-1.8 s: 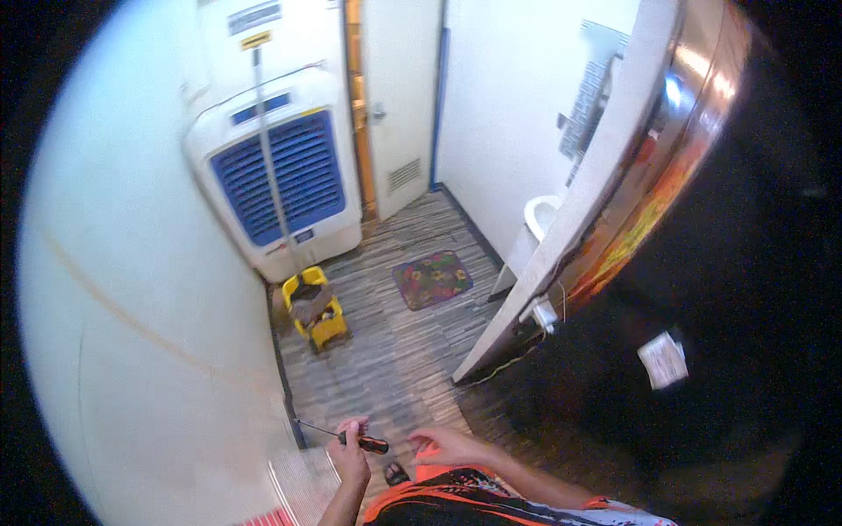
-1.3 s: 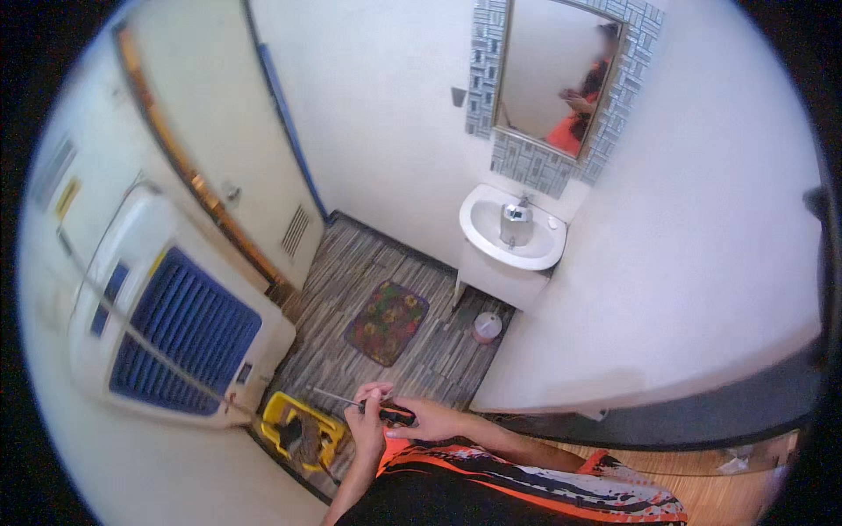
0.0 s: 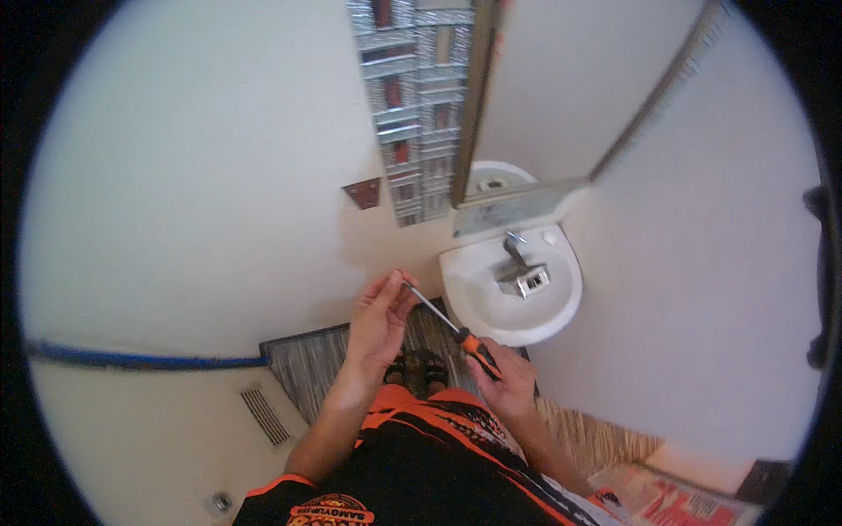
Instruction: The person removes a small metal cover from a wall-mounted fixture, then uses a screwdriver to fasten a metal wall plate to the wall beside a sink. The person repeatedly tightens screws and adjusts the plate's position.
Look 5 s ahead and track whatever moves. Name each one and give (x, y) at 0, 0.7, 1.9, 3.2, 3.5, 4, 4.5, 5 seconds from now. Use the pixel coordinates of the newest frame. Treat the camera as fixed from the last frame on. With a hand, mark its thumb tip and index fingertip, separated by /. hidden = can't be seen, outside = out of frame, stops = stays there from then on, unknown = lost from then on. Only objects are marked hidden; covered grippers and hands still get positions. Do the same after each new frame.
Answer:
orange and black screwdriver: (462, 337) (386, 326) (274, 346) (229, 369) (244, 369) (246, 383) stops
chrome soap dispenser: (525, 281) (525, 281) (385, 219) (398, 223) (398, 236) (347, 241) (337, 242) (378, 238)
left hand: (389, 279)/(399, 272) (372, 286)/(379, 319) (266, 315)/(274, 343) (218, 336)/(228, 362) (234, 338)/(244, 364) (235, 352)/(245, 376) stops
right hand: (467, 362)/(480, 341) (508, 307)/(557, 288) (358, 223)/(468, 196) (392, 233)/(486, 207) (395, 254)/(518, 224) (338, 231)/(454, 207) (322, 229)/(455, 199) (360, 235)/(484, 210)

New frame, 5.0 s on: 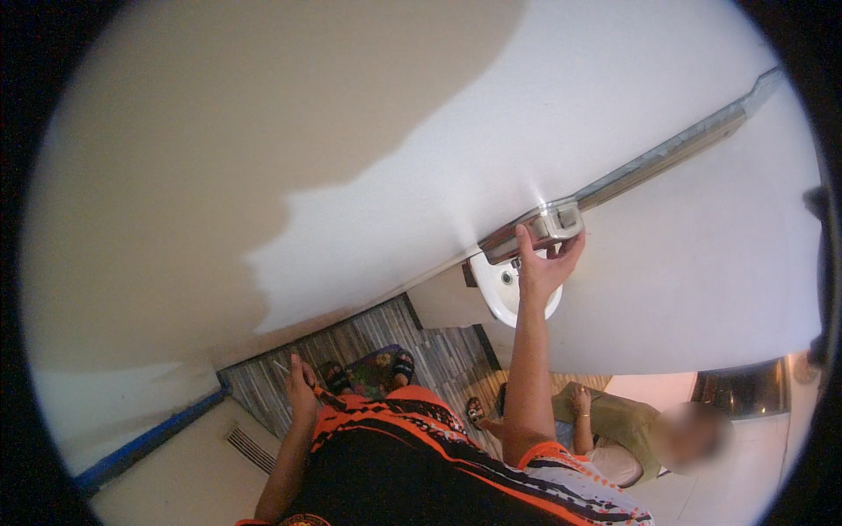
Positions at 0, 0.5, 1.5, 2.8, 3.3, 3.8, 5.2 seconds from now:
orange and black screwdriver: (313, 387) (315, 385) (291, 390) hidden hidden hidden hidden
left hand: (292, 355)/(308, 379) (291, 353)/(307, 376) (274, 359)/(284, 382) (302, 334)/(291, 342) stops
right hand: (517, 228)/(576, 220) (519, 232)/(570, 215) (543, 241)/(566, 222) (545, 232)/(567, 223) (531, 220)/(577, 221) (528, 223)/(578, 222) (543, 241)/(581, 235)

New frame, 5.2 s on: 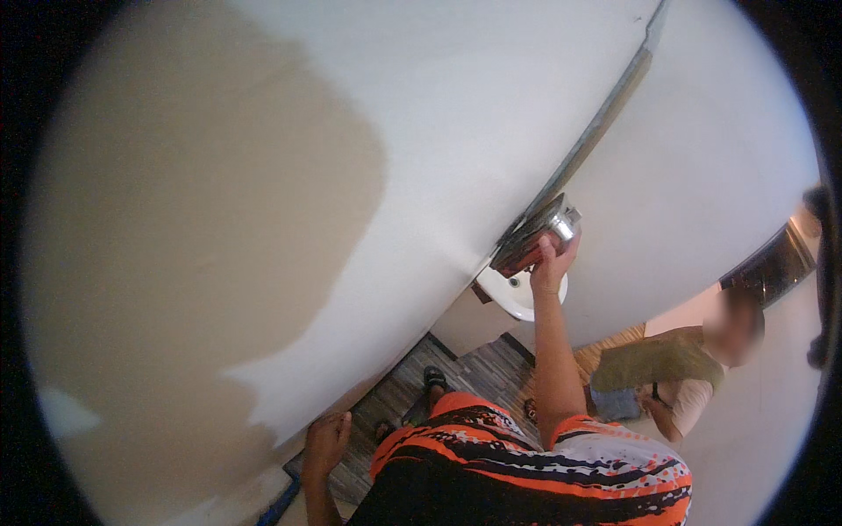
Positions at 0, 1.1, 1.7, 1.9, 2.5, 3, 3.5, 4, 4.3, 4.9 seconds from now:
chrome soap dispenser: (535, 234) (528, 226) (520, 231) (509, 246) (529, 240) (535, 235) (529, 232) (525, 235) stops
right hand: (538, 236)/(570, 214) (515, 223)/(561, 200) (506, 234)/(551, 210) (497, 248)/(542, 222) (542, 240)/(558, 216) (532, 229)/(564, 208) (516, 232)/(561, 206) (513, 237)/(555, 210) (512, 238)/(551, 212) (528, 236)/(555, 209)

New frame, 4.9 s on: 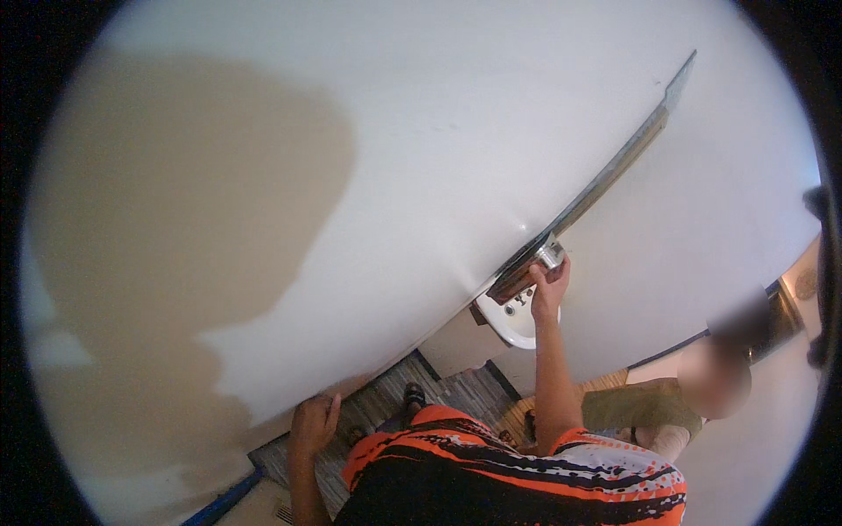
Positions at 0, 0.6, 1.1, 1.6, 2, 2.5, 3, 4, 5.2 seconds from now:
orange and black screwdriver: hidden hidden hidden hidden (325, 401) (328, 403) (352, 416) (458, 369) (516, 305)
chrome soap dispenser: (528, 267) (535, 263) (536, 259) (535, 258) (544, 263) (554, 267) (581, 323) (613, 357) (675, 296)
left hand: (338, 397)/(330, 410) (341, 398)/(334, 411) (343, 398)/(337, 411) (340, 394)/(332, 404) (334, 389)/(324, 405) (334, 385)/(325, 404) (362, 395)/(352, 419) (467, 347)/(452, 374) (505, 270)/(508, 285)
right hand: (530, 266)/(557, 246) (546, 258)/(567, 239) (536, 251)/(571, 236) (522, 253)/(563, 241) (509, 259)/(554, 242) (507, 269)/(550, 248) (595, 337)/(584, 322) (630, 367)/(619, 350) (521, 316)/(513, 312)

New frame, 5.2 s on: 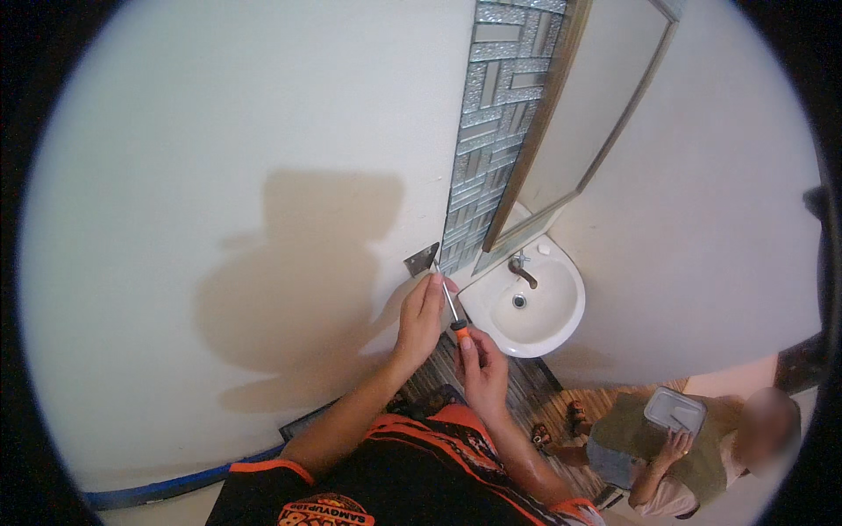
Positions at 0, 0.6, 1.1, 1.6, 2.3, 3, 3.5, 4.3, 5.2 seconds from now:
orange and black screwdriver: (457, 323) (459, 318) (468, 312) (472, 310) (473, 309) (467, 309) (464, 310) (464, 313) (430, 309)
left hand: (436, 276)/(451, 294) (434, 271)/(447, 284) (430, 265)/(448, 279) (438, 263)/(458, 279) (436, 268)/(452, 283) (429, 265)/(445, 278) (436, 266)/(456, 281) (434, 272)/(449, 292) (393, 262)/(405, 268)
right hand: (463, 340)/(457, 331) (475, 331)/(452, 332) (492, 323)/(482, 311) (499, 328)/(482, 324) (500, 323)/(492, 312) (476, 344)/(477, 324) (479, 346)/(472, 329) (473, 344)/(488, 321) (454, 337)/(448, 329)

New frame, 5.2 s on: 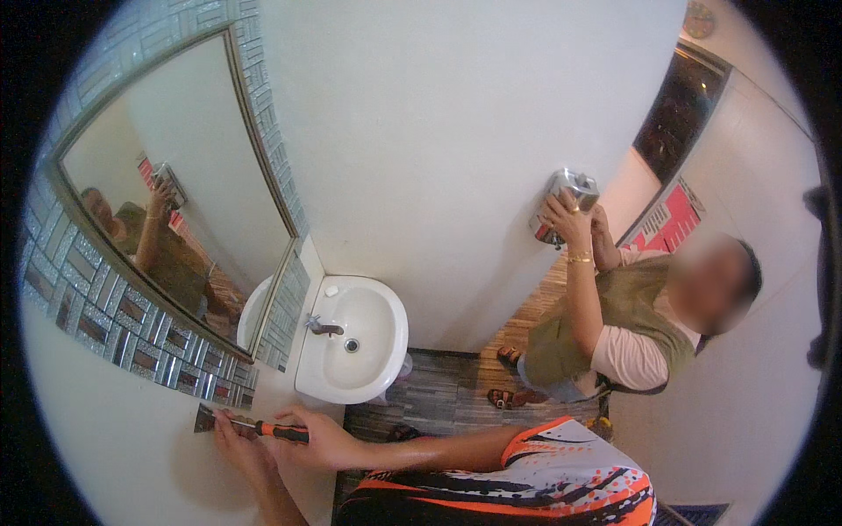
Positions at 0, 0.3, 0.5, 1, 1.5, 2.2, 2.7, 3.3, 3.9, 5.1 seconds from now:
orange and black screwdriver: (259, 427) (256, 428) (273, 426) (273, 415) (283, 414) (278, 414) (278, 419) (283, 413) (271, 385) (279, 422)
left hand: (211, 414)/(227, 408) (212, 415)/(225, 408) (229, 412)/(235, 406) (226, 397)/(246, 398) (243, 399)/(264, 403) (234, 399)/(254, 398) (230, 400)/(248, 396) (223, 399)/(236, 390) (266, 457)/(281, 468) (238, 423)/(260, 435)
right hand: (284, 437)/(283, 431) (273, 446)/(268, 417) (286, 423)/(288, 449) (289, 425)/(291, 412) (305, 405)/(305, 428) (295, 424)/(291, 404) (300, 435)/(294, 410) (305, 431)/(304, 413) (260, 412)/(266, 405) (293, 440)/(287, 426)

